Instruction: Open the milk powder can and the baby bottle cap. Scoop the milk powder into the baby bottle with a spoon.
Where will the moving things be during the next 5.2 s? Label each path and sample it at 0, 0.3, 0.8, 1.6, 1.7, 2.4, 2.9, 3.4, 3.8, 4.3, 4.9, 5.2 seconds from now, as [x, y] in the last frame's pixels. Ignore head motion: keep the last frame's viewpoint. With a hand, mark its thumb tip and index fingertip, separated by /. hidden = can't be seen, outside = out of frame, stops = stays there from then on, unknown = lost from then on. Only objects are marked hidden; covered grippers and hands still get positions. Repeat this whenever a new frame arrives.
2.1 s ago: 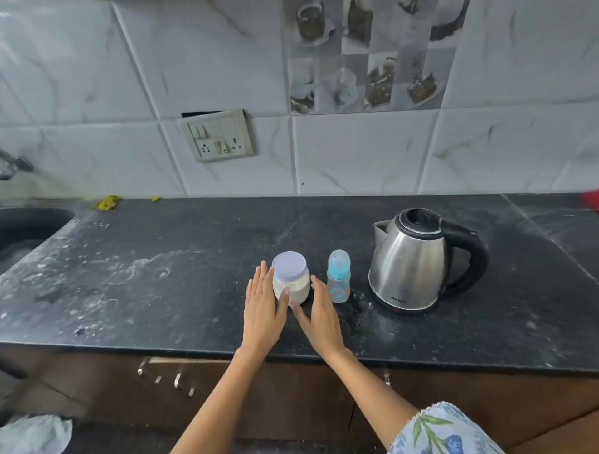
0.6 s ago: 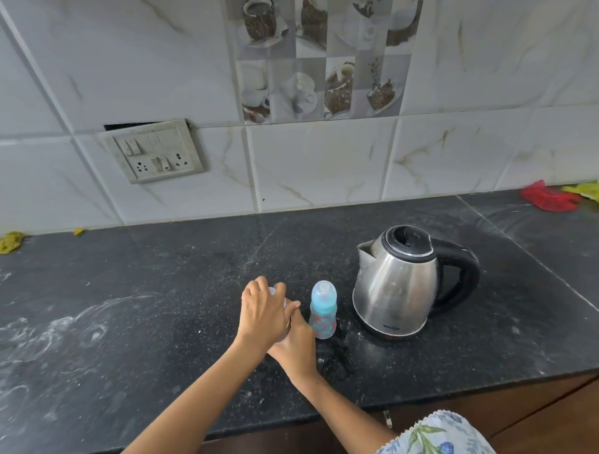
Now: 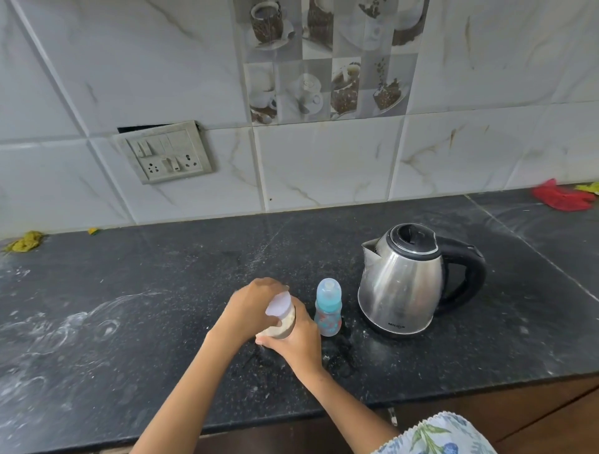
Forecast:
clear milk powder jar: [279, 325] [280, 325] [276, 323] [272, 314] stops
lavender round jar lid: [277, 303] [277, 306] [274, 287] [261, 374] [249, 377] stops
translucent baby bottle: [328, 321] [328, 321] [328, 321] [328, 321] [328, 321] [334, 320] [337, 309] [342, 300] [330, 309] [324, 323] stops
blue baby bottle cap with clear dome: [328, 293] [328, 293] [328, 293] [328, 293] [328, 293] [333, 281] [325, 264] [324, 265] [313, 294] [339, 357] [340, 364] [340, 364]
left hand: [282, 310]/[286, 276] [268, 316]/[289, 283] [282, 299]/[274, 261] [278, 382]/[272, 361] [291, 361]/[290, 346] [337, 297]/[334, 264] [335, 276]/[325, 252] [340, 278]/[315, 254] [328, 312]/[305, 285] [351, 377]/[338, 347] [295, 335]/[283, 313] [301, 325]/[256, 299]
right hand: [254, 340]/[283, 300] [254, 341]/[283, 300] [253, 341]/[284, 301] [323, 340]/[325, 329] [331, 333]/[341, 318] [325, 314]/[327, 289] [328, 305]/[334, 284] [313, 313]/[345, 290] [304, 326]/[332, 304] [362, 332]/[367, 321] [328, 299]/[329, 294] [304, 290]/[303, 287]

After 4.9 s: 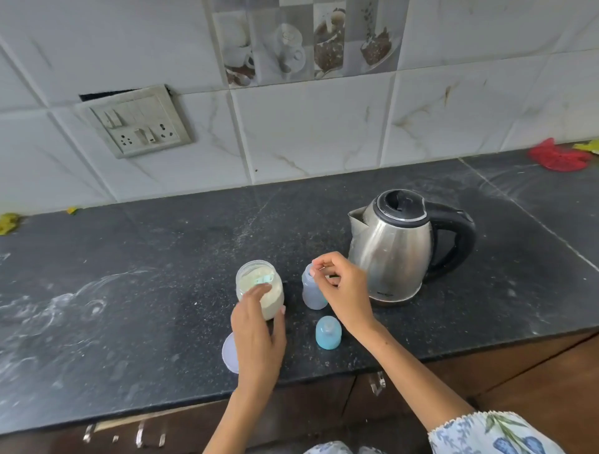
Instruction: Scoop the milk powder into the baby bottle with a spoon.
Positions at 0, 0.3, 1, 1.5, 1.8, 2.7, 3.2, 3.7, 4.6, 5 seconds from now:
clear milk powder jar: [260, 287] [259, 288] [272, 293] [272, 289] [273, 288] [277, 293] [274, 290] [263, 288] stops
translucent baby bottle: [314, 289] [314, 289] [314, 289] [314, 289] [314, 289] [314, 289] [314, 289] [314, 289] [319, 279] [321, 275]
small mint-green measuring spoon: [264, 279] [264, 279] [277, 286] [281, 285] [279, 284] [284, 293] [289, 284] [277, 270] [337, 262] [337, 268]
left hand: [281, 308]/[267, 286] [288, 298]/[241, 273] [297, 304]/[267, 272] [291, 304]/[258, 269] [291, 305]/[260, 268] [294, 313]/[266, 271] [291, 308]/[259, 268] [278, 300]/[238, 263] [329, 290]/[316, 262] [324, 286]/[318, 253]
right hand: [315, 271]/[315, 266] [289, 263]/[289, 260] [286, 281]/[282, 276] [312, 291]/[298, 291] [304, 289]/[293, 287] [287, 290]/[282, 287] [301, 279]/[299, 275] [296, 270]/[295, 266] [356, 267]/[354, 264] [354, 270]/[352, 266]

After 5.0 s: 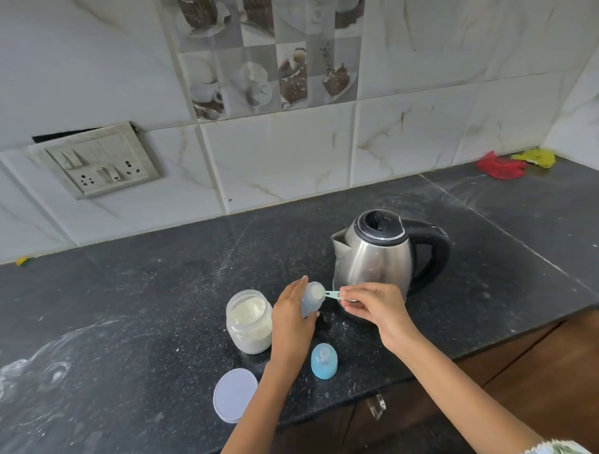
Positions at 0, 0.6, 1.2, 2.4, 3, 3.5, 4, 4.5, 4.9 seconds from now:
translucent baby bottle: [311, 301] [313, 299] [314, 304] [318, 301] [319, 300] [314, 306] [317, 313] stops
small mint-green measuring spoon: [327, 293] [321, 288] [323, 288] [326, 284] [325, 284] [324, 286] [292, 287] [255, 308] [258, 308]
left hand: [314, 313]/[305, 279] [325, 311]/[316, 283] [327, 313]/[317, 283] [330, 310]/[317, 280] [330, 310]/[316, 280] [327, 315]/[309, 289] [291, 338]/[282, 322] [269, 357]/[262, 344] [312, 329]/[289, 304]
right hand: [343, 294]/[341, 289] [340, 307]/[330, 293] [342, 299]/[334, 294] [347, 296]/[339, 289] [344, 299]/[338, 290] [338, 287]/[337, 280] [312, 289]/[311, 284] [257, 300]/[265, 294] [349, 289]/[347, 292]

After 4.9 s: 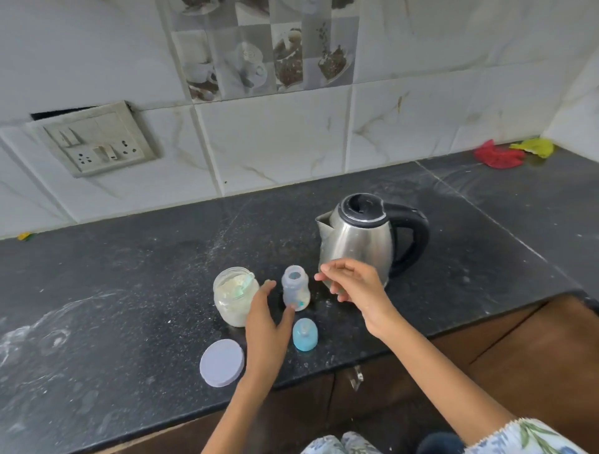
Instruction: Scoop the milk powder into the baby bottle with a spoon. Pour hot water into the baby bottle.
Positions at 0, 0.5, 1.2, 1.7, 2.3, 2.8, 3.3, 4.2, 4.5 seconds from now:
translucent baby bottle: [296, 288] [314, 277] [327, 251] [319, 249] [321, 254] [324, 255] [323, 257] [324, 261] [324, 262]
steel electric kettle with black handle: [358, 243] [357, 250] [362, 246] [374, 245] [383, 245] [387, 244] stops
left hand: [293, 304]/[273, 281] [314, 288]/[288, 271] [323, 273]/[298, 255] [320, 278]/[303, 255] [323, 282]/[306, 258] [324, 280]/[309, 256] [324, 283]/[309, 259] stops
right hand: [328, 268]/[326, 271] [402, 218]/[411, 204] [383, 216]/[378, 188] [371, 215]/[360, 189] [369, 215]/[356, 191] [371, 214]/[357, 191] [367, 215]/[354, 193] stops

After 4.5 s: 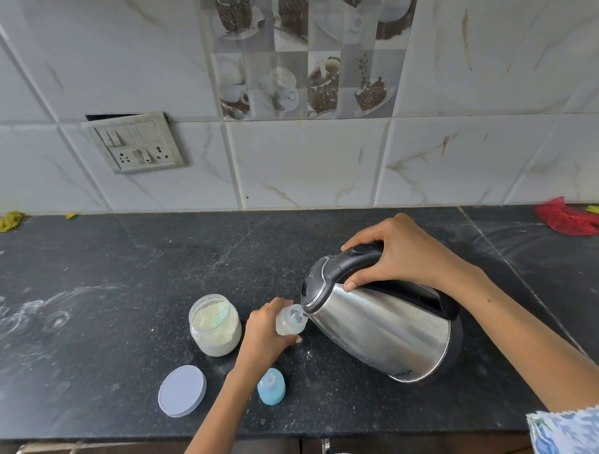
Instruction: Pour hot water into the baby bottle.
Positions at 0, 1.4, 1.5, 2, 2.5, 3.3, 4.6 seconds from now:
translucent baby bottle: [290, 322] [289, 327] [289, 327] [290, 328] [290, 329] stops
right hand: [342, 288]/[338, 254] [337, 290]/[335, 257] [337, 291]/[334, 257] [338, 290]/[334, 258] [338, 292]/[334, 260] [341, 294]/[337, 265] [378, 280]/[376, 243]

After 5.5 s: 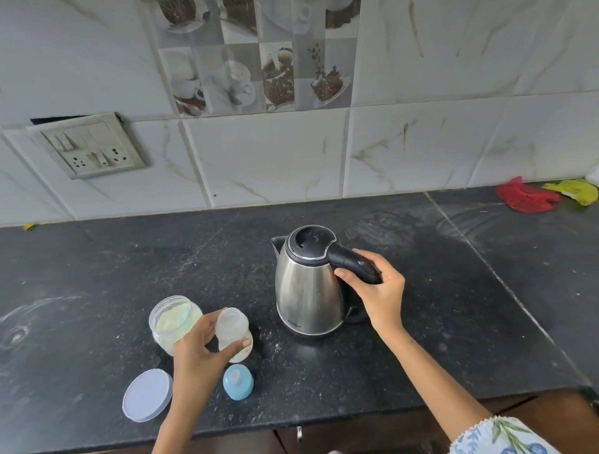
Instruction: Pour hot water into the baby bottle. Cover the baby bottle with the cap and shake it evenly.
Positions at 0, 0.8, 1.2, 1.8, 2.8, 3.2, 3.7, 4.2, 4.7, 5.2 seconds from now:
translucent baby bottle: [234, 335] [186, 397] [201, 382] [200, 387] [203, 388] [203, 389] [203, 390] [183, 365] [193, 341] [198, 350]
blue baby bottle cap with clear dome: [238, 382] [235, 382] [252, 356] [199, 363] [203, 362] [203, 362] [206, 354] [200, 309] [180, 281] [186, 288]
steel electric kettle with black handle: [312, 283] [295, 287] stops
left hand: [250, 344]/[232, 316] [207, 405]/[184, 372] [218, 392]/[200, 359] [218, 385]/[200, 360] [219, 387]/[202, 359] [219, 386]/[203, 360] [220, 385]/[204, 355] [204, 356]/[200, 318] [186, 320]/[194, 301] [193, 301]/[190, 279]
right hand: [337, 273]/[352, 253] [228, 393]/[239, 357] [242, 365]/[256, 337] [191, 383]/[183, 346] [185, 393]/[195, 340] [186, 390]/[191, 339] [182, 388]/[202, 341] [178, 347]/[190, 294] [194, 350]/[203, 311] [180, 352]/[207, 309]

